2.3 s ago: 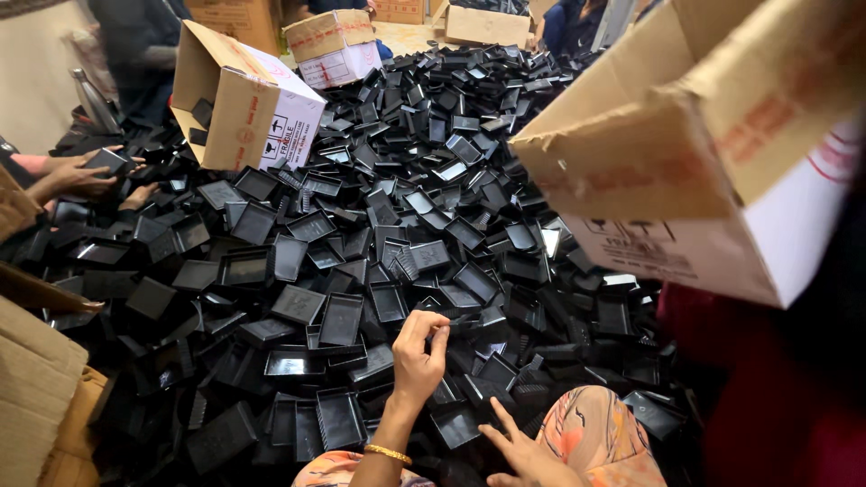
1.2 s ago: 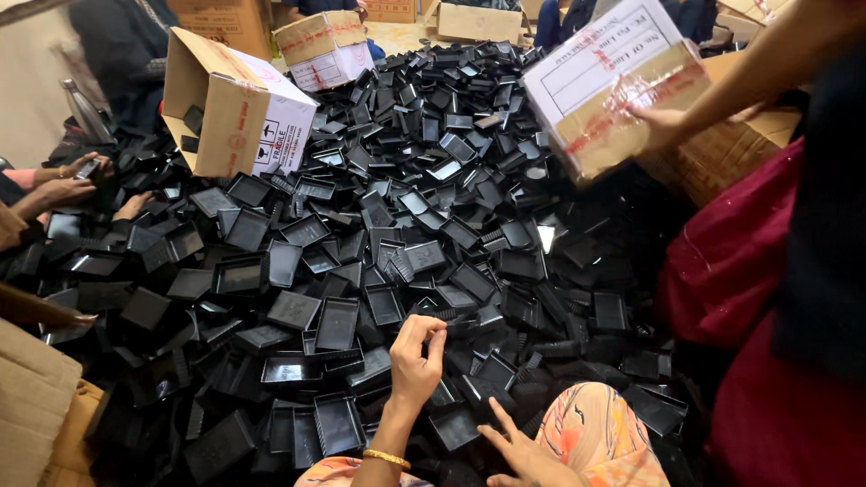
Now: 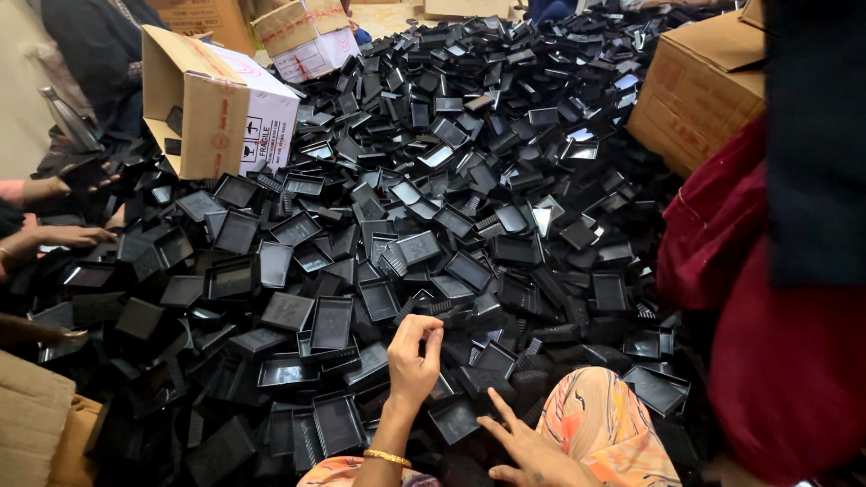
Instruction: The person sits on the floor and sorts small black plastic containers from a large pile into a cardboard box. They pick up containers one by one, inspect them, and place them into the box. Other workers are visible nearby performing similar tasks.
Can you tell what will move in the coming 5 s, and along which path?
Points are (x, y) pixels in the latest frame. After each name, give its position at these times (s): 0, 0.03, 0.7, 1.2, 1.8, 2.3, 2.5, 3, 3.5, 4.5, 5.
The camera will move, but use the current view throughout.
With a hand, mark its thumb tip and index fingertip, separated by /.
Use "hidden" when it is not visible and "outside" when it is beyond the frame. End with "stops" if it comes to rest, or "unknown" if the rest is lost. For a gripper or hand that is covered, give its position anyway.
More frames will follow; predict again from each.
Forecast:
right hand: (495, 478)/(483, 422) (495, 477)/(483, 422) (492, 478)/(479, 424) (490, 483)/(477, 424) (488, 484)/(476, 426) (487, 485)/(471, 424) (488, 485)/(473, 425) (482, 484)/(471, 429) (476, 485)/(471, 429) stops

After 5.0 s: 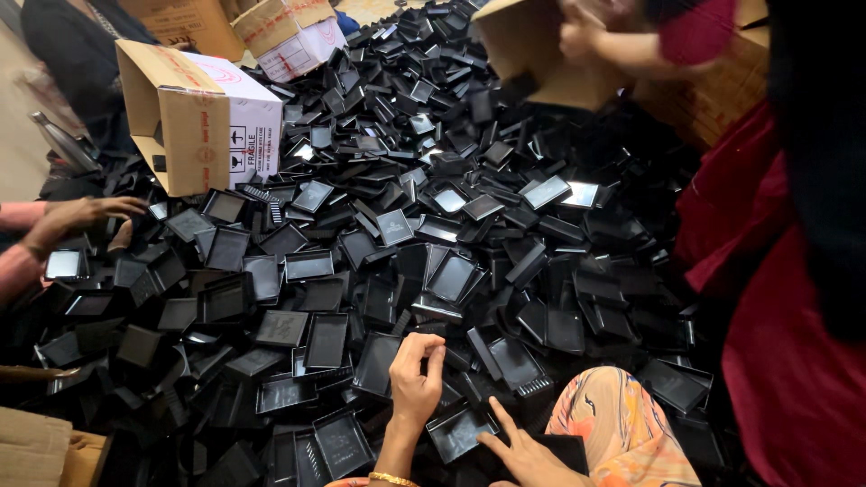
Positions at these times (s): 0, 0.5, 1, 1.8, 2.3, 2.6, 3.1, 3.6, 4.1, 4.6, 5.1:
left hand: (441, 346)/(438, 340) (441, 347)/(440, 341) (441, 347)/(440, 341) (442, 347)/(441, 342) (442, 347)/(441, 342) (441, 348)/(440, 343) (444, 348)/(443, 343) (444, 347)/(443, 342) (436, 340)/(430, 331) (421, 336)/(415, 325) (443, 348)/(440, 342)
right hand: outside/(480, 435) outside/(479, 436) (496, 485)/(477, 436) (493, 486)/(473, 434) (499, 478)/(472, 434) (496, 472)/(470, 435) (497, 448)/(456, 421) (479, 460)/(476, 407) (512, 216)/(526, 152) (367, 89)/(375, 31) (489, 421)/(473, 366)

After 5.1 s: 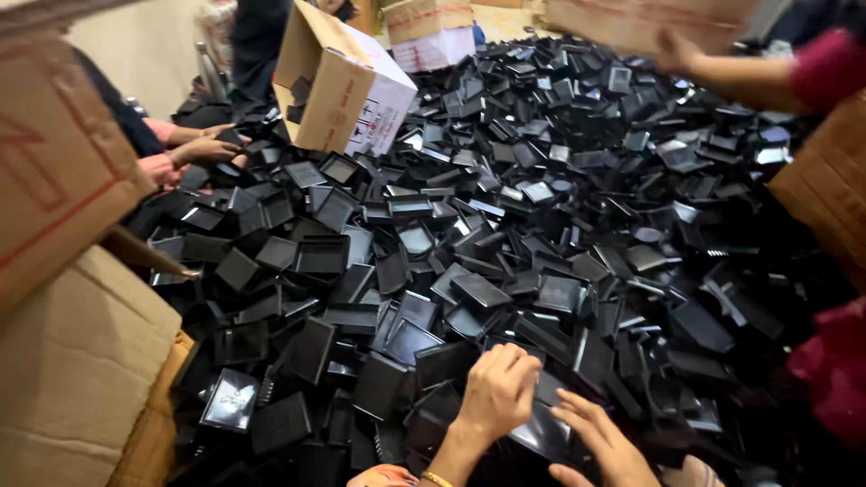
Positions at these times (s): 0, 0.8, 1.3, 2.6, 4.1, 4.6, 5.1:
open brown and white cardboard box: (643, 20) (643, 20) (643, 20) (643, 20) (500, 189) (520, 185) (673, 56)
left hand: (533, 375)/(533, 369) (529, 376)/(530, 368) (530, 376)/(531, 369) (532, 381)/(533, 375) (441, 333)/(411, 317) (468, 341)/(436, 329) (478, 345)/(453, 327)
right hand: (553, 466)/(553, 405) (540, 481)/(541, 422) (546, 485)/(547, 429) (549, 483)/(537, 441) (596, 230)/(615, 168) (600, 284)/(627, 263) (683, 148)/(719, 144)

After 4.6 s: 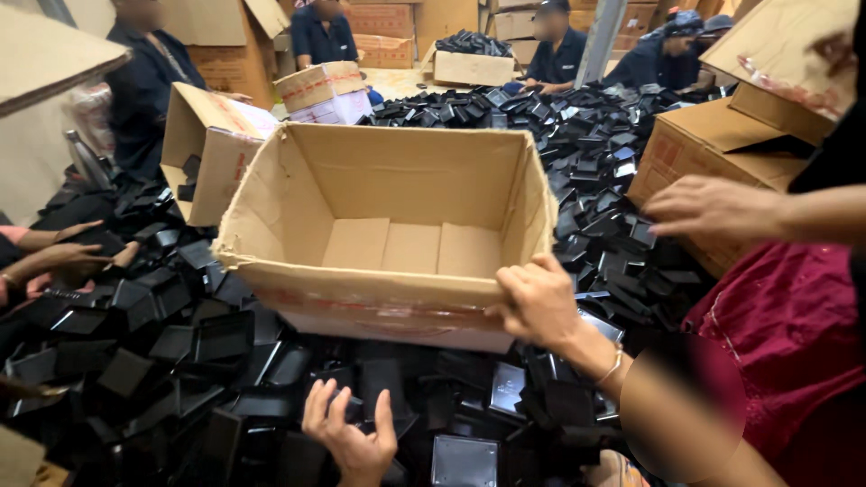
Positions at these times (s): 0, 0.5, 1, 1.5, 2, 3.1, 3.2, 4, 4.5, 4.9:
open brown and white cardboard box: (392, 237) (511, 110) (515, 207) (487, 194) (489, 197) (484, 207) (489, 213) (468, 218) (471, 221) (476, 224)
left hand: (382, 393)/(343, 388) (390, 394)/(359, 383) (402, 391)/(377, 374) (401, 389)/(379, 371) (416, 319)/(390, 272) (410, 278)/(415, 277) (405, 290)/(408, 292) (399, 285)/(394, 288) (391, 298)/(390, 288) (413, 269)/(414, 268)
right hand: (488, 310)/(504, 287) (539, 180)/(563, 174) (537, 238)/(543, 213) (517, 275)/(506, 270) (580, 276)/(564, 264) (529, 286)/(494, 286) (542, 293)/(507, 300) (537, 297)/(515, 304) (553, 295)/(528, 305) (544, 289)/(530, 278)

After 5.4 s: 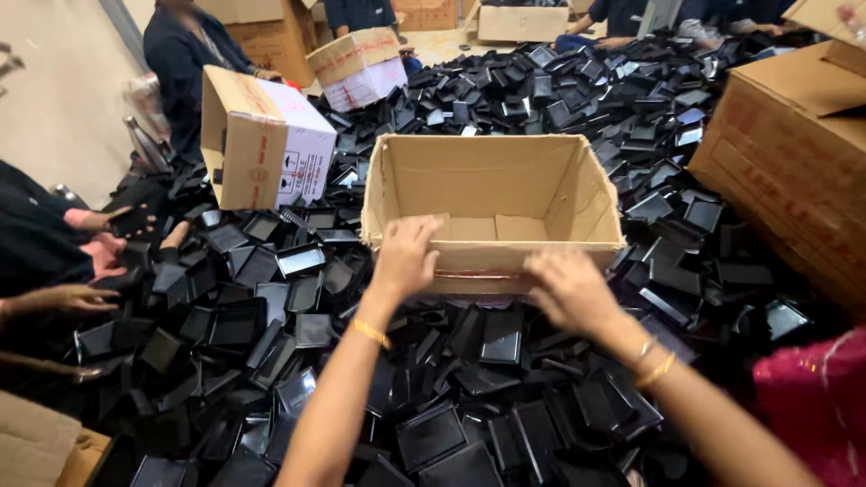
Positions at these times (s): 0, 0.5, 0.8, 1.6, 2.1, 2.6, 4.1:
small black plastic container: hidden hidden hidden outside (558, 486) outside outside
left hand: (437, 255)/(440, 221) (434, 416)/(427, 396) (420, 446)/(424, 429) outside/(350, 447) outside/(426, 448) outside outside
right hand: (530, 294)/(526, 259) (535, 424)/(538, 378) (551, 406)/(575, 373) outside/(537, 463) (599, 451)/(538, 433) outside/(498, 462) outside/(508, 471)

